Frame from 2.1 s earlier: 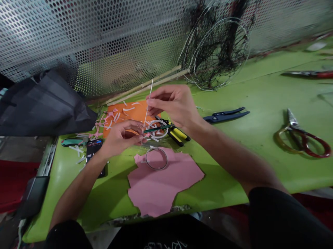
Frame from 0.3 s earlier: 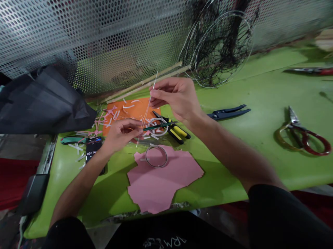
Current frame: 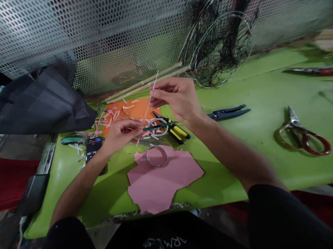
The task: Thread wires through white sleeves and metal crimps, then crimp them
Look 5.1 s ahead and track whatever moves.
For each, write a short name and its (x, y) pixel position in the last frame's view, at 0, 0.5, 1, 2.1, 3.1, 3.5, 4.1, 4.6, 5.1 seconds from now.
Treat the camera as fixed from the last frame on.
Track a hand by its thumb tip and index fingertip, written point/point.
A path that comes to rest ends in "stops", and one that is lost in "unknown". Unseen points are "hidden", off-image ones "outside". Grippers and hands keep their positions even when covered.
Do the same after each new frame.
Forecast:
thin silvery wire: (148, 109) (148, 107) (149, 104) (151, 99) (151, 100) (149, 104) (147, 108) (145, 108) (144, 105)
left hand: (146, 131)/(143, 126) (145, 131)/(143, 126) (144, 129)/(143, 126) (143, 129)/(142, 125) (144, 130)/(142, 126) (143, 130)/(141, 127) (143, 128)/(141, 126) (143, 126)/(139, 124) (139, 121)/(135, 122)
right hand: (146, 91)/(152, 91) (147, 92)/(152, 90) (147, 91)/(153, 89) (152, 84)/(156, 85) (151, 86)/(155, 85) (150, 86)/(155, 87) (147, 89)/(153, 90) (145, 91)/(151, 92) (146, 91)/(150, 92)

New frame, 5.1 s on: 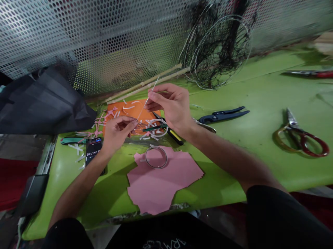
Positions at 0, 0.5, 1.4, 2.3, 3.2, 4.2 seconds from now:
thin silvery wire: (144, 106) (143, 106) (143, 105) (143, 105) (144, 113) (150, 107)
left hand: (139, 122)/(135, 123) (137, 121)/(134, 122) (134, 121)/(132, 121) (133, 121)/(131, 121) (143, 129)/(139, 125) (146, 139)/(148, 131)
right hand: (146, 92)/(150, 93) (147, 94)/(151, 94) (149, 94)/(152, 94) (148, 94)/(151, 95) (144, 94)/(149, 95) (150, 87)/(156, 87)

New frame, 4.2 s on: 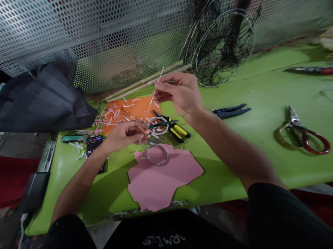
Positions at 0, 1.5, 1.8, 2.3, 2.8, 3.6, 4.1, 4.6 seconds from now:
thin silvery wire: (151, 104) (142, 112) (140, 111) (135, 117) (133, 118) (136, 113) (138, 109) (138, 108)
left hand: (147, 137)/(149, 129) (131, 139)/(137, 130) (124, 140)/(131, 131) (118, 143)/(125, 135) (116, 141)/(121, 135) (131, 126)/(130, 123) (130, 120)/(128, 118) (129, 117)/(128, 116)
right hand: (151, 84)/(157, 84) (148, 91)/(153, 93) (147, 96)/(152, 96) (142, 103)/(148, 103) (142, 104)/(147, 104) (143, 99)/(149, 101) (147, 95)/(153, 98) (149, 95)/(154, 98)

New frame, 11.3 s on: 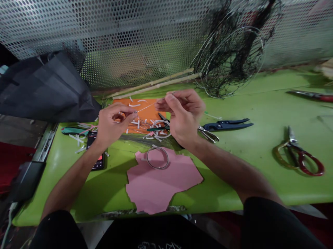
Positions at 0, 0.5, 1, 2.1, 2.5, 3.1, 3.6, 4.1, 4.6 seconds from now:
thin silvery wire: (149, 107) (148, 106) (148, 106) (149, 106) (148, 106) (145, 103) (151, 105) (158, 110) (156, 109)
left hand: (138, 114)/(136, 113) (136, 114)/(135, 113) (135, 114)/(134, 114) (134, 114)/(134, 115) (134, 114)/(134, 115) (134, 112)/(131, 112) (134, 114)/(134, 114) (143, 119)/(139, 120) (140, 118)/(137, 119)
right hand: (167, 95)/(170, 98) (166, 96)/(171, 99) (166, 96)/(170, 99) (168, 95)/(171, 99) (167, 98)/(170, 99) (172, 97)/(172, 98) (150, 110)/(150, 109) (156, 114)/(153, 114) (149, 111)/(153, 120)

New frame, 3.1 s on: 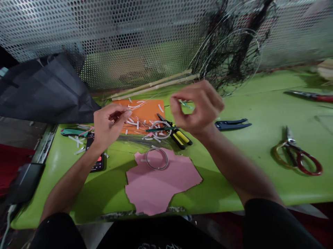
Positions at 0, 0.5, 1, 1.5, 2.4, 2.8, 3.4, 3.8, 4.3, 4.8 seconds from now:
thin silvery wire: (144, 104) (149, 106) (156, 111) (154, 110) (148, 110) (149, 114) (152, 109) (159, 111) (146, 121) (142, 121)
left hand: (132, 113)/(130, 113) (133, 115)/(132, 115) (142, 121)/(137, 122) (139, 119)/(136, 120) (122, 118)/(129, 115) (128, 124)/(137, 121) (132, 127)/(141, 124) (130, 126)/(141, 124) (136, 125)/(142, 126) (144, 123)/(141, 124)
right hand: (170, 98)/(170, 100) (149, 111)/(149, 110) (154, 115)/(151, 115) (147, 113)/(151, 121) (158, 109)/(164, 114) (145, 119)/(144, 123) (139, 123)/(143, 123) (144, 122)/(144, 126) (147, 127)/(141, 130) (146, 123)/(142, 126)

